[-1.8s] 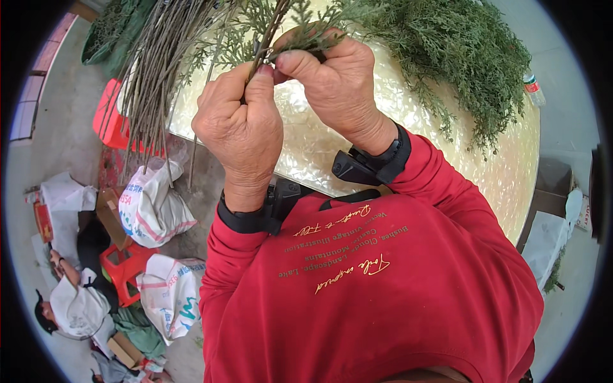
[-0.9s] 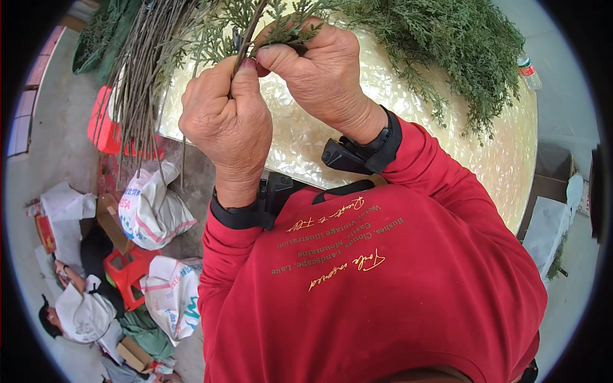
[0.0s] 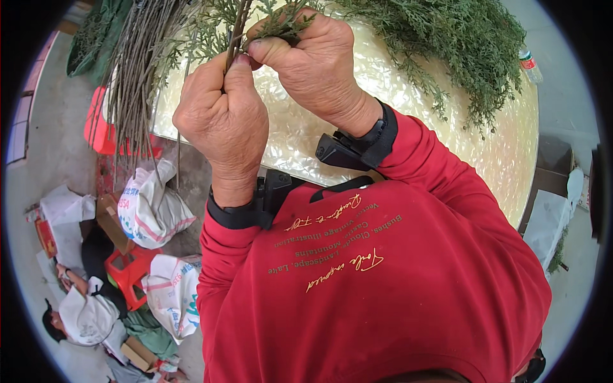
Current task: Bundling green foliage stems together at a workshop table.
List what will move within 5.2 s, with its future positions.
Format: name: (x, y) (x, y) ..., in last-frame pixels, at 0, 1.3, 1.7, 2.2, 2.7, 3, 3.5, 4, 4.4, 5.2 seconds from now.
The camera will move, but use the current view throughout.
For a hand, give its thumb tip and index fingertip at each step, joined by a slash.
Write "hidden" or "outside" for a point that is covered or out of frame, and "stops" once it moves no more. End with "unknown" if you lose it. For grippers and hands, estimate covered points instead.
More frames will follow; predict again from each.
branched stem with green foliage: (236, 40) (232, 36) (207, 48) (220, 35) (248, 63) (248, 42) (199, 38) (236, 41) (252, 13) (179, 56)
green cypress sprig: (283, 25) (269, 31) hidden hidden hidden hidden hidden hidden hidden hidden
left hand: (238, 61)/(237, 53) (248, 74)/(242, 60) (216, 90)/(203, 82) (224, 77)/(213, 78) (240, 123)/(231, 124) (243, 113)/(237, 111) (201, 101)/(195, 90) (244, 92)/(235, 81) (244, 84)/(241, 80) (170, 95)/(169, 107)
right hand: (260, 46)/(256, 36) (254, 56)/(255, 53) (299, 77)/(287, 52) unknown

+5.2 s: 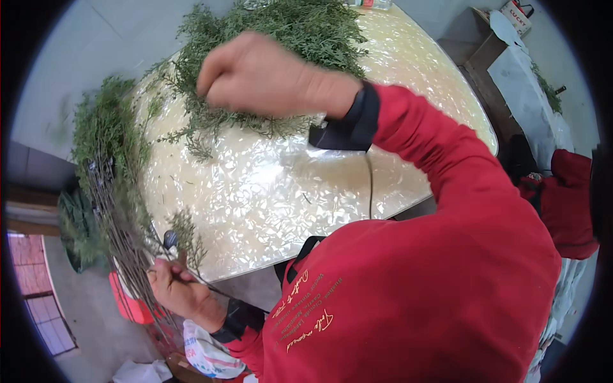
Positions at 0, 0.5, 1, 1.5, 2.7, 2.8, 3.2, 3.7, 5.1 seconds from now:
branched stem with green foliage: (144, 235) (141, 225) (143, 223) (163, 196) (141, 239) (153, 239) (155, 237) (156, 235) (160, 230)
green cypress sprig: hidden hidden (335, 40) (174, 162) (158, 231) (159, 211) (156, 202) (153, 198) (156, 192)
left hand: (157, 261)/(161, 270) (148, 257)/(156, 266) (153, 256)/(158, 262) (176, 220)/(177, 224) (160, 249)/(160, 252) (163, 248)/(164, 248) (167, 248)/(168, 244) (169, 245)/(168, 240) (172, 240)/(169, 235)
right hand: (216, 96)/(208, 89) (346, 59)/(348, 51) (332, 28)/(335, 35) (172, 187)/(169, 180) (163, 260)/(154, 254) (161, 252)/(153, 245) (159, 227)/(157, 223) (158, 228)/(156, 223) (162, 221)/(159, 216)

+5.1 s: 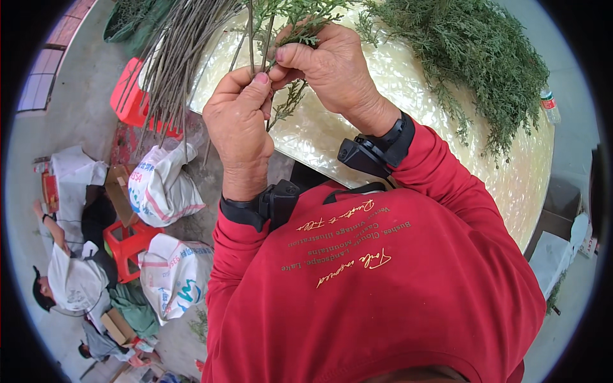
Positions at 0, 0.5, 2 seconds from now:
green cypress sprig: (305, 24) (306, 30) (315, 38)
left hand: (262, 75)/(263, 69) (265, 76)/(267, 69) (275, 75)/(279, 72)

